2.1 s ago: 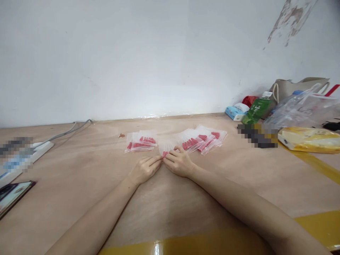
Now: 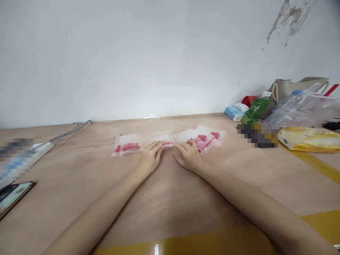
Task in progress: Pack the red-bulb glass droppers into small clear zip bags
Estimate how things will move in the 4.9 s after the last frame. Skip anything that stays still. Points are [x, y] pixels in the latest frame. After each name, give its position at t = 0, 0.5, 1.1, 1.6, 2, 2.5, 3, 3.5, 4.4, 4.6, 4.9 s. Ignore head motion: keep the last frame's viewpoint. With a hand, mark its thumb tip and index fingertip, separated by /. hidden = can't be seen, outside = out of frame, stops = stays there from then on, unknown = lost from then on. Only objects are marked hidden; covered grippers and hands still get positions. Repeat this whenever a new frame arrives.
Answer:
clear zip bag of red-bulb droppers: [165, 140] [166, 143] [168, 143] [167, 142] [165, 142] [166, 143] [155, 139] stops
clear zip bag of red-bulb droppers: [130, 143] [130, 143] [130, 143] [130, 143] [130, 143] [130, 143] [130, 143] [131, 142] [165, 140] [166, 140] [170, 141]
left hand: [161, 147]/[164, 141] [162, 153]/[167, 148] [160, 156]/[162, 155] [161, 154]/[162, 155] [158, 155]/[160, 156] [161, 155]/[160, 155] [156, 147]/[159, 144] [133, 149]/[136, 146] [168, 147]/[169, 140] [166, 147]/[168, 142] [170, 151]/[173, 148]
right hand: [174, 152]/[173, 146] [182, 149]/[180, 152] [181, 150]/[181, 153] [166, 153]/[166, 155] [168, 151]/[169, 154] [181, 148]/[179, 152] [180, 150]/[178, 151] [181, 150]/[179, 152] [178, 148]/[175, 141] [173, 151]/[172, 144] [177, 150]/[175, 144]

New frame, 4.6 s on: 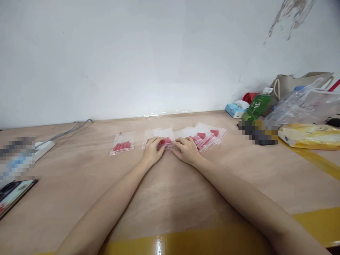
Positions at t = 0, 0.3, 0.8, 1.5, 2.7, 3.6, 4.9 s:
clear zip bag of red-bulb droppers: [164, 138] [169, 139] [169, 144] [172, 159] [174, 158] [172, 159] [169, 155]
left hand: [165, 145]/[167, 141] [169, 149]/[171, 146] [164, 153]/[166, 152] [171, 169]/[176, 159] [171, 168]/[179, 159] [164, 172]/[167, 172] [159, 166]/[163, 164]
right hand: [172, 149]/[171, 142] [175, 148]/[174, 142] [178, 150]/[174, 147] [183, 165]/[179, 162] [187, 165]/[183, 162] [189, 169]/[189, 172] [185, 160]/[182, 161]

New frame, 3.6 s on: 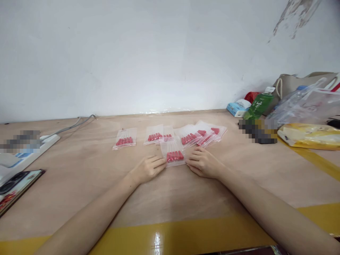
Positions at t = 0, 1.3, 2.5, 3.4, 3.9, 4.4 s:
clear zip bag of red-bulb droppers: [155, 135] [155, 135] [155, 135] [152, 135] [142, 136] [142, 136]
clear zip bag of red-bulb droppers: [173, 153] [170, 149] [170, 148] [170, 136] [162, 134] [162, 133]
clear zip bag of red-bulb droppers: [125, 138] [125, 138] [125, 138] [125, 138] [122, 136] [117, 134]
left hand: [164, 166]/[167, 166] [160, 160]/[163, 158] [163, 161]/[167, 161] [159, 142]/[158, 135] [132, 138]/[128, 133] [123, 132]/[117, 126]
right hand: [189, 164]/[189, 167] [185, 155]/[182, 156] [181, 156]/[180, 157] [182, 146]/[176, 141] [164, 141]/[159, 137] [181, 153]/[178, 154]

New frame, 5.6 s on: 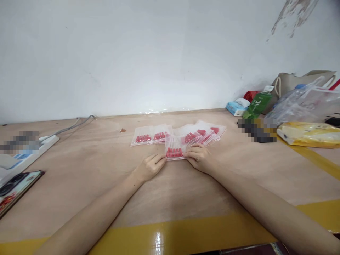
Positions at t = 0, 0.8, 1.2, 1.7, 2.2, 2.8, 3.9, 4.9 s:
clear zip bag of red-bulb droppers: [175, 148] [174, 154] [175, 154] [169, 154] [163, 149] [126, 136] [121, 137] [121, 137]
clear zip bag of red-bulb droppers: [189, 135] [189, 135] [189, 135] [189, 135] [189, 135] [184, 135] [170, 138] [171, 140]
left hand: [165, 161]/[168, 160] [169, 168]/[170, 170] [167, 167]/[170, 167] [157, 164]/[160, 164] [150, 149]/[149, 150] [140, 139]/[138, 136] [166, 148]/[167, 149] [163, 149]/[164, 148]
right hand: [187, 156]/[183, 157] [173, 165]/[176, 169] [175, 162]/[177, 165] [190, 154]/[194, 157] [190, 147]/[185, 140] [183, 144]/[178, 142] [182, 144]/[178, 146] [185, 144]/[184, 147]

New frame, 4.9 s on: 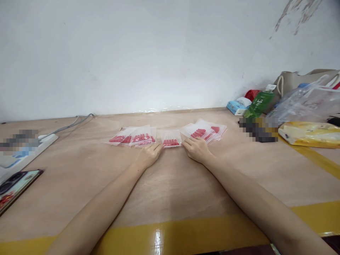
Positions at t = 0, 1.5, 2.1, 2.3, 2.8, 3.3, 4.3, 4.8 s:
clear zip bag of red-bulb droppers: [171, 139] [172, 141] [153, 140] stops
clear zip bag of red-bulb droppers: [195, 132] [193, 132] [180, 138] [175, 140] [174, 138] stops
left hand: [162, 148]/[164, 147] [176, 153]/[177, 141] [160, 149]/[159, 138] [162, 151]/[161, 138] [172, 150]/[172, 148] [167, 145]/[168, 146] [167, 146]/[167, 148] [161, 141]/[169, 139]
right hand: [186, 144]/[184, 146] [186, 144]/[188, 140] [174, 153]/[173, 141] [176, 155]/[172, 141] [186, 145]/[185, 145] [188, 142]/[189, 145] [187, 142]/[188, 145] [187, 148]/[190, 137]

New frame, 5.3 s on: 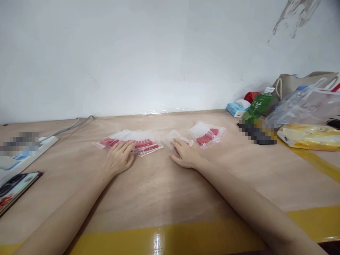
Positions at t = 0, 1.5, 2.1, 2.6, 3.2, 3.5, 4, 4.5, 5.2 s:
clear zip bag of red-bulb droppers: [178, 140] [179, 141] [176, 139] [176, 139] [176, 140] [175, 140] [176, 139] [178, 139] [130, 140]
clear zip bag of red-bulb droppers: [202, 135] [202, 135] [202, 135] [202, 135] [202, 135] [202, 135] [202, 135] [202, 135] [186, 141]
left hand: [132, 153]/[138, 146] [171, 152]/[174, 149] [171, 149]/[173, 149] [169, 149]/[172, 147] [169, 149]/[171, 150] [170, 149]/[172, 150] [168, 149]/[171, 150] [170, 148]/[173, 149] [131, 144]/[128, 143]
right hand: [174, 153]/[172, 142] [190, 148]/[186, 146] [181, 145]/[181, 148] [176, 147]/[174, 147] [183, 146]/[181, 149] [175, 147]/[173, 148] [185, 145]/[184, 147] [191, 144]/[193, 147] [181, 153]/[184, 142]

